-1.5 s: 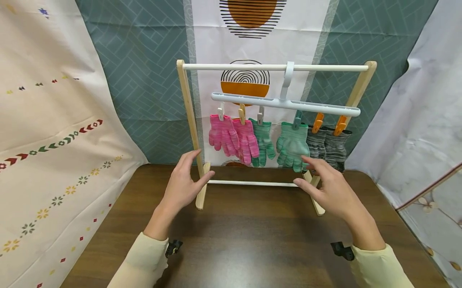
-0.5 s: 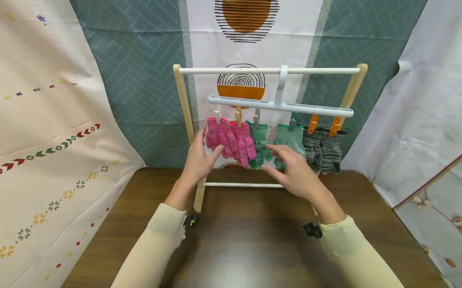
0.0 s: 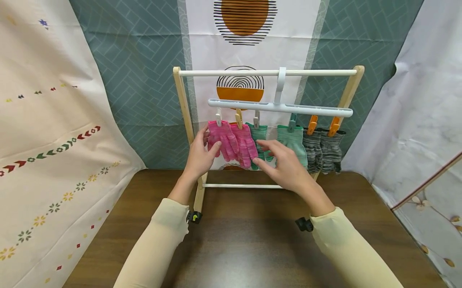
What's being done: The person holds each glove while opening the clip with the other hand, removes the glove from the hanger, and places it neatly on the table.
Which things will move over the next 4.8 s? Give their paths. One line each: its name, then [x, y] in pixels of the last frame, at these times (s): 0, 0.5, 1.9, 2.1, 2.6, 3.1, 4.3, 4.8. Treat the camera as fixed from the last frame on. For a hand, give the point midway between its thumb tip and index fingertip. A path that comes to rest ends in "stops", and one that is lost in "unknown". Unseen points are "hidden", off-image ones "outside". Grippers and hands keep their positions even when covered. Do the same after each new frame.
pink knit glove: [222, 140] [221, 144] [216, 159] [215, 159] [214, 161] [212, 164] [175, 173] [162, 175]
left hand: [212, 133] [212, 138] [210, 148] [210, 149] [208, 150] [205, 154] [166, 164] [154, 166]
right hand: [253, 152] [237, 141] [212, 122] stops

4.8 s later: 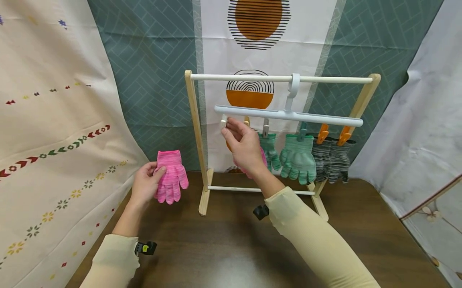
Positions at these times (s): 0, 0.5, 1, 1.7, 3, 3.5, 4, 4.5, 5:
pink knit glove: [170, 176] [167, 178] [163, 179] [159, 184] [157, 194] [157, 196] [157, 197] [152, 199] [152, 199]
left hand: [162, 166] [158, 168] [154, 170] [151, 174] [148, 185] [148, 187] [148, 185] [148, 181] [162, 179]
right hand: [222, 124] [225, 126] [229, 138] [242, 160] [256, 176] [260, 178] [260, 177] [259, 172] [259, 164]

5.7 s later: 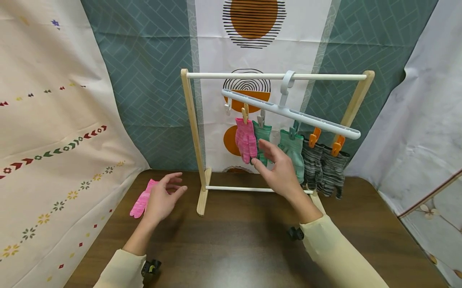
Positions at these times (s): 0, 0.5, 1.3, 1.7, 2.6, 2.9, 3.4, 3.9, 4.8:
pink knit glove: [246, 139] [246, 139] [244, 135] [243, 136] [244, 142] [243, 147] [240, 156] [241, 159] [235, 157]
left hand: [181, 181] [196, 180] [204, 177] [207, 175] [210, 169] [210, 166] [218, 154] [231, 144] [231, 148]
right hand: [255, 151] [250, 137] [246, 122] [250, 118] [251, 125] [250, 130] [249, 137] [249, 140] [240, 126]

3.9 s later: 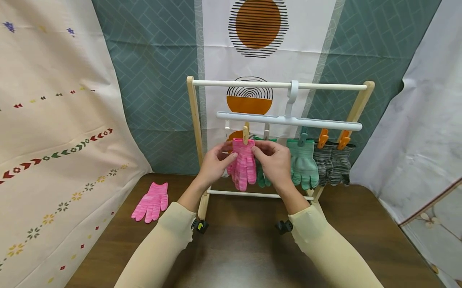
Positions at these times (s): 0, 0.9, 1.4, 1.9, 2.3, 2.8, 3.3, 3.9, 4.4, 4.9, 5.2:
pink knit glove: [243, 163] [238, 161] [238, 163] [237, 164] [237, 167] [236, 170] [229, 174] [218, 176] [211, 177] [204, 178] [200, 178]
pale blue clip hanger: [288, 121] [286, 120] [287, 121] [288, 120] [289, 120] [288, 121] [288, 120] [280, 117] stops
left hand: [233, 148] [234, 152] [234, 155] [234, 156] [234, 157] [231, 159] [223, 164] [211, 166] [203, 166] [197, 167] [192, 167]
right hand: [251, 145] [243, 131] [242, 125] [242, 125] [242, 126] [243, 126] [241, 126] [240, 125] [240, 130] [241, 141] [243, 148]

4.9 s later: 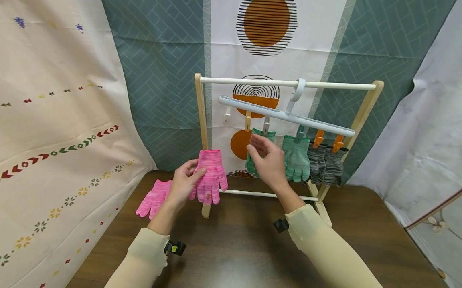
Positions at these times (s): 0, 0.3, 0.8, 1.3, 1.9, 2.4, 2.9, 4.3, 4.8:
pink knit glove: [209, 176] [209, 176] [198, 177] [195, 179] [196, 184] [195, 190] [195, 192] [191, 197] [191, 197]
left hand: [202, 165] [197, 165] [187, 168] [183, 171] [184, 175] [184, 181] [185, 184] [182, 176] [197, 176]
right hand: [248, 140] [249, 147] [253, 155] [263, 161] [271, 167] [276, 170] [276, 170] [278, 155] [277, 149]

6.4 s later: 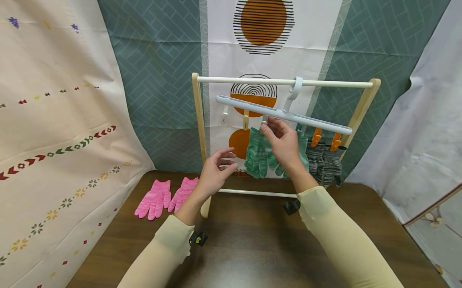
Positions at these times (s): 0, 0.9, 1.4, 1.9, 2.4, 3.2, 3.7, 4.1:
green knit glove: [258, 153] [257, 158] [258, 163] [258, 163] [258, 166] [249, 172] [242, 177] [237, 179]
left hand: [234, 157] [250, 146] [253, 152] [252, 152] [251, 155] [243, 162] [235, 166] [229, 168]

